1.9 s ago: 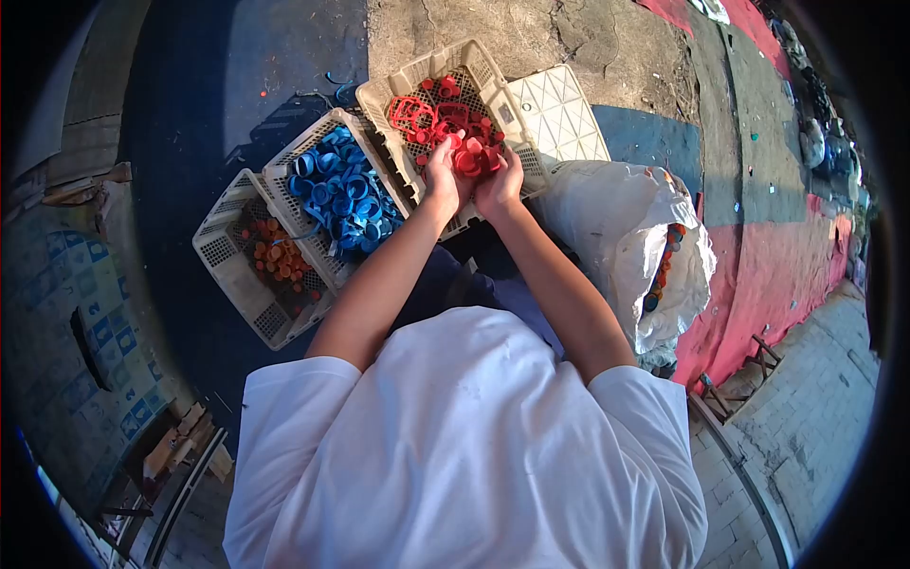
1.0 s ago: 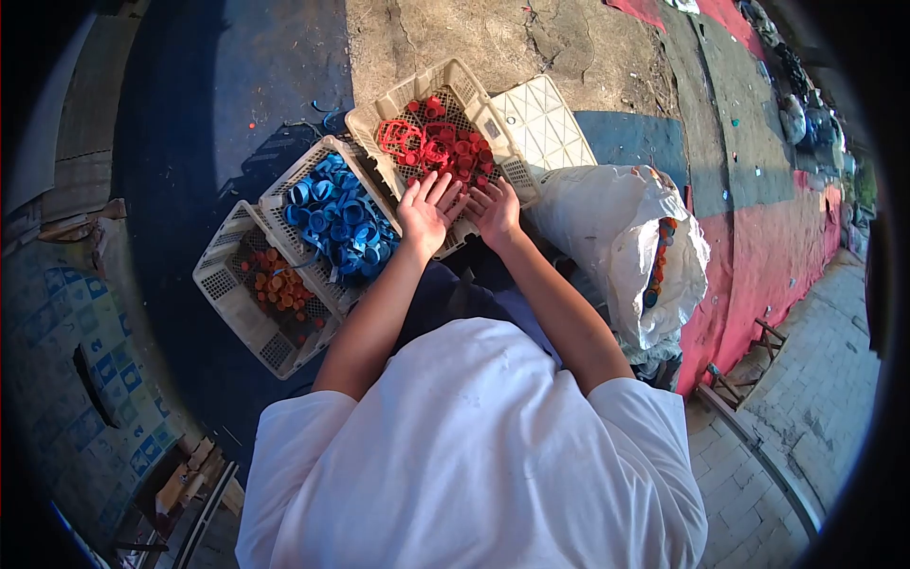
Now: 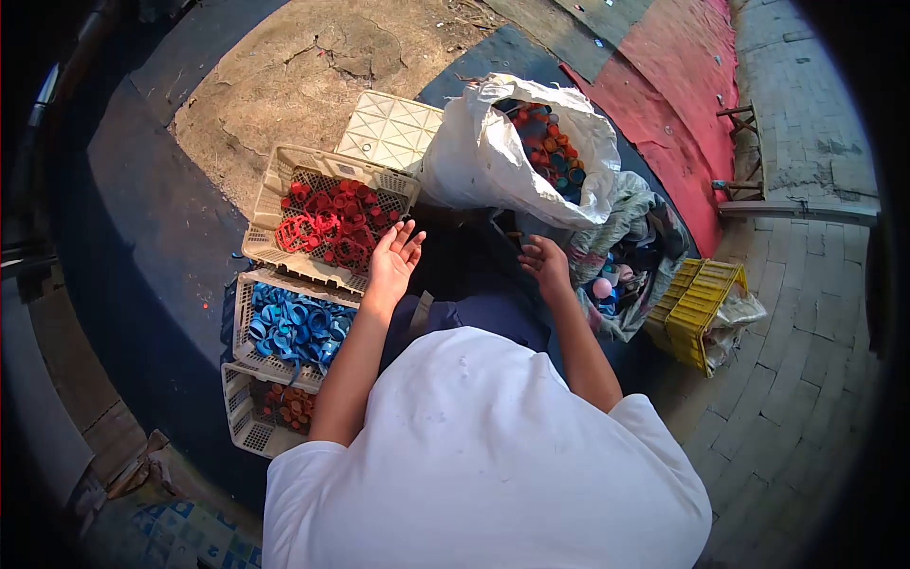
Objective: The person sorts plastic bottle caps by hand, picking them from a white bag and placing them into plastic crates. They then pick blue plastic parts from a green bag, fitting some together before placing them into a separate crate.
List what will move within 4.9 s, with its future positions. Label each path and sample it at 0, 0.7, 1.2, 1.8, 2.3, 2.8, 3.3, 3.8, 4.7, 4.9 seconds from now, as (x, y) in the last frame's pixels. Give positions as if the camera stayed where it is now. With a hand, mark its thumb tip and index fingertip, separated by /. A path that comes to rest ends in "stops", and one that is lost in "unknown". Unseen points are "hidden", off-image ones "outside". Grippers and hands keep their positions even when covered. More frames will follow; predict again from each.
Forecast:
white woven sack: (523, 151) (523, 151) (522, 154) (531, 148) (542, 141) stops
handful of orange and yellow bottle caps: hidden hidden hidden hidden hidden hidden (570, 132) (529, 139) (514, 145) (515, 145)
left hand: (392, 229)/(401, 226) (485, 168)/(497, 166) (511, 154)/(519, 154) (513, 156)/(517, 157) (518, 139)/(527, 141) (505, 134)/(513, 135) (546, 102)/(561, 107) (518, 106)/(535, 106) (501, 112)/(520, 112) (504, 112)/(525, 112)
right hand: (539, 240)/(530, 239) (607, 178)/(601, 174) (590, 131)/(588, 116) (591, 112)/(597, 89) (566, 145)/(563, 141) (545, 148)/(549, 141) (585, 135)/(573, 137) (562, 150)/(559, 152) (545, 155)/(543, 144) (542, 154)/(549, 148)

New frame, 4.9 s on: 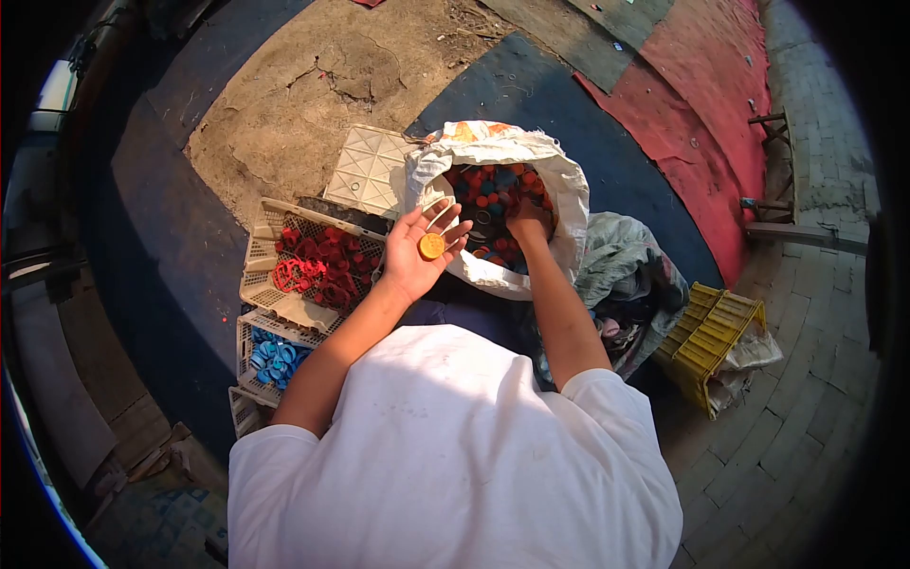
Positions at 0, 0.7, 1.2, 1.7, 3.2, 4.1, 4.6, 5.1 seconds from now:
handful of orange and yellow bottle caps: (431, 246) (444, 245) (457, 236) (473, 241) (427, 240) (445, 227) (467, 221) (454, 216)
left hand: (418, 209)/(446, 202) (435, 206)/(461, 204) (450, 198)/(476, 198) (468, 205)/(492, 207) (410, 211)/(436, 205) (432, 198)/(457, 196) (463, 185)/(487, 182) (448, 186)/(471, 182)
right hand: (511, 211)/(522, 202) (517, 214)/(522, 210) (522, 212)/(520, 211) (496, 237)/(501, 231) (492, 196)/(500, 193) (509, 202)/(507, 200) (483, 217)/(484, 205) (533, 203)/(531, 192)

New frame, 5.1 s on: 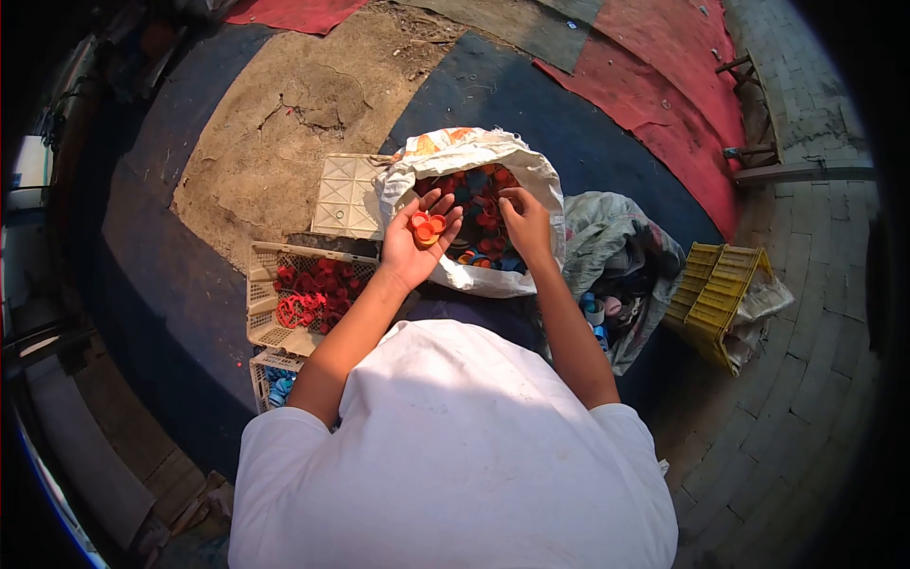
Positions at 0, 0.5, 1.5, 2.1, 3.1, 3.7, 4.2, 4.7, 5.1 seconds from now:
handful of orange and yellow bottle caps: (427, 229) (427, 234) (422, 241) (417, 239) (410, 241) (387, 253) stops
left hand: (415, 202)/(436, 194) (417, 207)/(437, 199) (410, 214)/(430, 205) (406, 213)/(424, 204) (389, 216)/(411, 201) (363, 231)/(386, 213) stops
right hand: (502, 200)/(498, 190) (489, 225)/(490, 219) (488, 232)/(493, 223) (487, 223)/(503, 216) (491, 208)/(491, 200) (484, 204)/(485, 197) (485, 206)/(484, 200) (488, 199)/(492, 200) (492, 192)/(486, 199)

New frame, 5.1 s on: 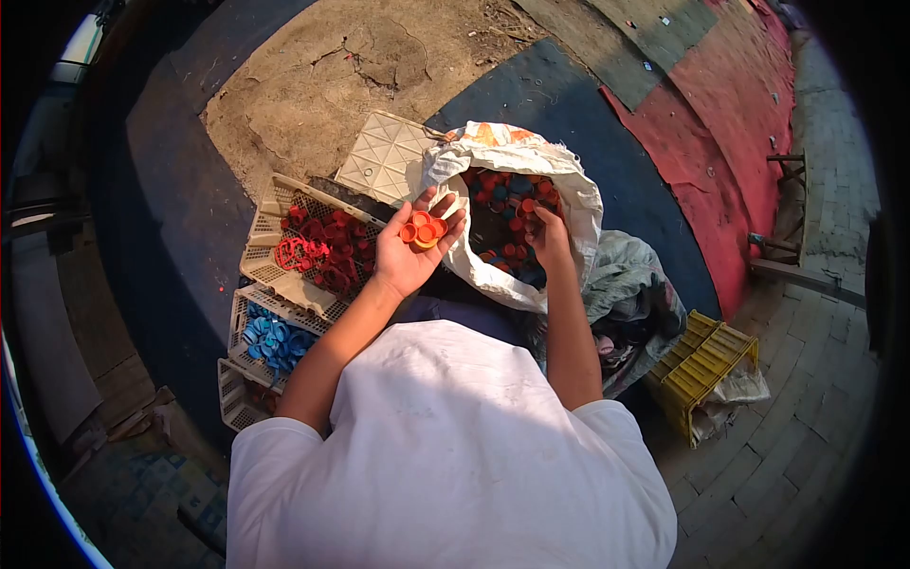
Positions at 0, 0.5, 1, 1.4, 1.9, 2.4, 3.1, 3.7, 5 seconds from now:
handful of orange and yellow bottle caps: (422, 230) (436, 238) (428, 245) (421, 250) (413, 248) (417, 243) (418, 242) (459, 237) (431, 233)
right hand: (536, 203)/(527, 207) (465, 226)/(466, 221) (516, 217)/(525, 214) (512, 216)/(519, 216) (515, 201)/(521, 205) (510, 208)/(519, 207) (515, 202)/(524, 206) (467, 253)/(466, 239) (540, 182)/(544, 185)

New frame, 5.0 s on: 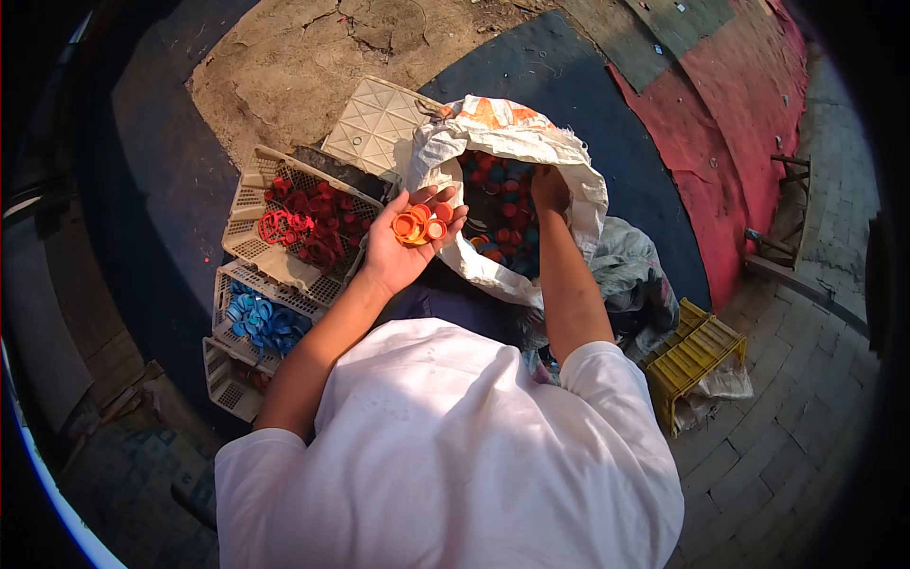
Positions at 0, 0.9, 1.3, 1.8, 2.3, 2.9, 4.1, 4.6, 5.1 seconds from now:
handful of orange and yellow bottle caps: (419, 225) (435, 208) (462, 199) (432, 192) (335, 269) (298, 334) (272, 390) stops
left hand: (402, 192)/(434, 188) (420, 174)/(447, 168) (448, 173)/(481, 167) (385, 191)/(418, 165) (280, 312)/(290, 283) (255, 400)/(252, 390) (245, 435)/(237, 425) (233, 437)/(233, 431) (233, 434)/(233, 428)
right hand: (540, 165)/(544, 167) (528, 190)/(533, 189) (472, 218)/(475, 199) (466, 174)/(450, 141) (316, 269)/(296, 256) (262, 381)/(253, 366) (232, 415)/(232, 415) (232, 427)/(231, 425) (238, 420)/(238, 415)

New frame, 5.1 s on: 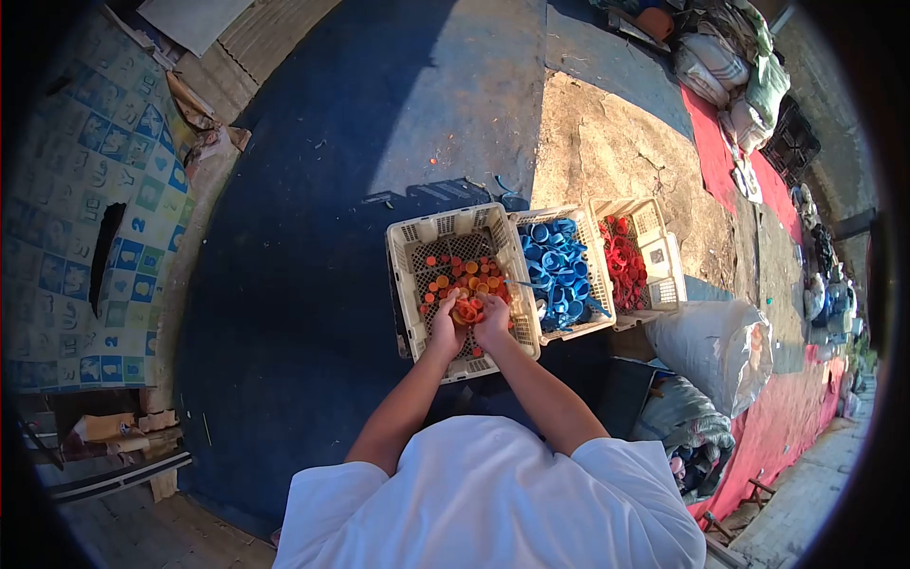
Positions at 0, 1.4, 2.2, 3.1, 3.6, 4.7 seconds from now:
red bottle cap: hidden hidden hidden hidden (745, 372) (772, 356)
left hand: (450, 294)/(460, 291) (459, 329)/(460, 321) (628, 371)/(632, 372) (745, 361)/(745, 371) (762, 355)/(759, 367) (768, 336)/(766, 346)
right hand: (490, 294)/(477, 290) (540, 330)/(526, 329) (666, 424)/(661, 414) (733, 408)/(732, 405) (748, 377)/(748, 376) (771, 357)/(772, 358)

